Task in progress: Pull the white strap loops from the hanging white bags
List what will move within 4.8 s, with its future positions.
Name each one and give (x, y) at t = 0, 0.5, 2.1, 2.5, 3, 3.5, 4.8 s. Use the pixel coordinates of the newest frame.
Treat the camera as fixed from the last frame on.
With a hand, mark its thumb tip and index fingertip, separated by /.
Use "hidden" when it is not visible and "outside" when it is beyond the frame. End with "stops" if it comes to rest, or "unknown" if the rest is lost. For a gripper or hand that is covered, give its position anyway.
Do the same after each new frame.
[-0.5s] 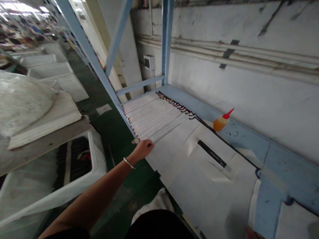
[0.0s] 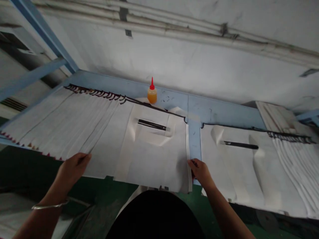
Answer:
white fabric bag panel with zipper slot: (145, 147) (154, 146) stops
white fabric bag panel with zipper slot: (244, 167) (244, 167) (246, 169) (250, 168) (261, 174) (222, 165) (249, 170)
thin white backing strip: hidden hidden hidden hidden hidden (264, 167) (271, 165)
left hand: (91, 157)/(88, 161) (146, 152)/(142, 154) (231, 167)/(221, 164) (236, 164)/(224, 157) (256, 166)/(239, 156) (198, 143)/(189, 136) (275, 193)/(265, 192)
right hand: (187, 160)/(187, 166) (257, 170)/(254, 174) (311, 190)/(304, 196) (303, 173)/(300, 180) (313, 178)/(310, 177) (271, 175)/(262, 170) (281, 207)/(285, 197)

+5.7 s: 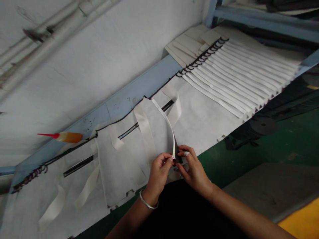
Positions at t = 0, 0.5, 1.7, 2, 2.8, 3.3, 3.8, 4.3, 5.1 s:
white fabric bag panel with zipper slot: (134, 156) (134, 155) (136, 158) (138, 156) (137, 154) (124, 143) (137, 147) stops
thin white backing strip: (169, 123) (169, 124) (150, 127) (134, 119) (114, 87) hidden hidden hidden hidden
left hand: (173, 157)/(174, 158) (173, 156)/(172, 158) (116, 139)/(116, 140) (89, 123)/(91, 123) (77, 69)/(80, 70) (182, 142)/(181, 140) (151, 109)/(157, 102) (154, 112)/(160, 105) (155, 112)/(160, 105)
right hand: (179, 163)/(178, 157) (184, 156)/(184, 156) (188, 152)/(189, 156) (188, 152)/(190, 156) (189, 152)/(192, 156) (185, 138)/(178, 149) (189, 148)/(188, 156) (189, 146)/(190, 155) (191, 146)/(193, 155)

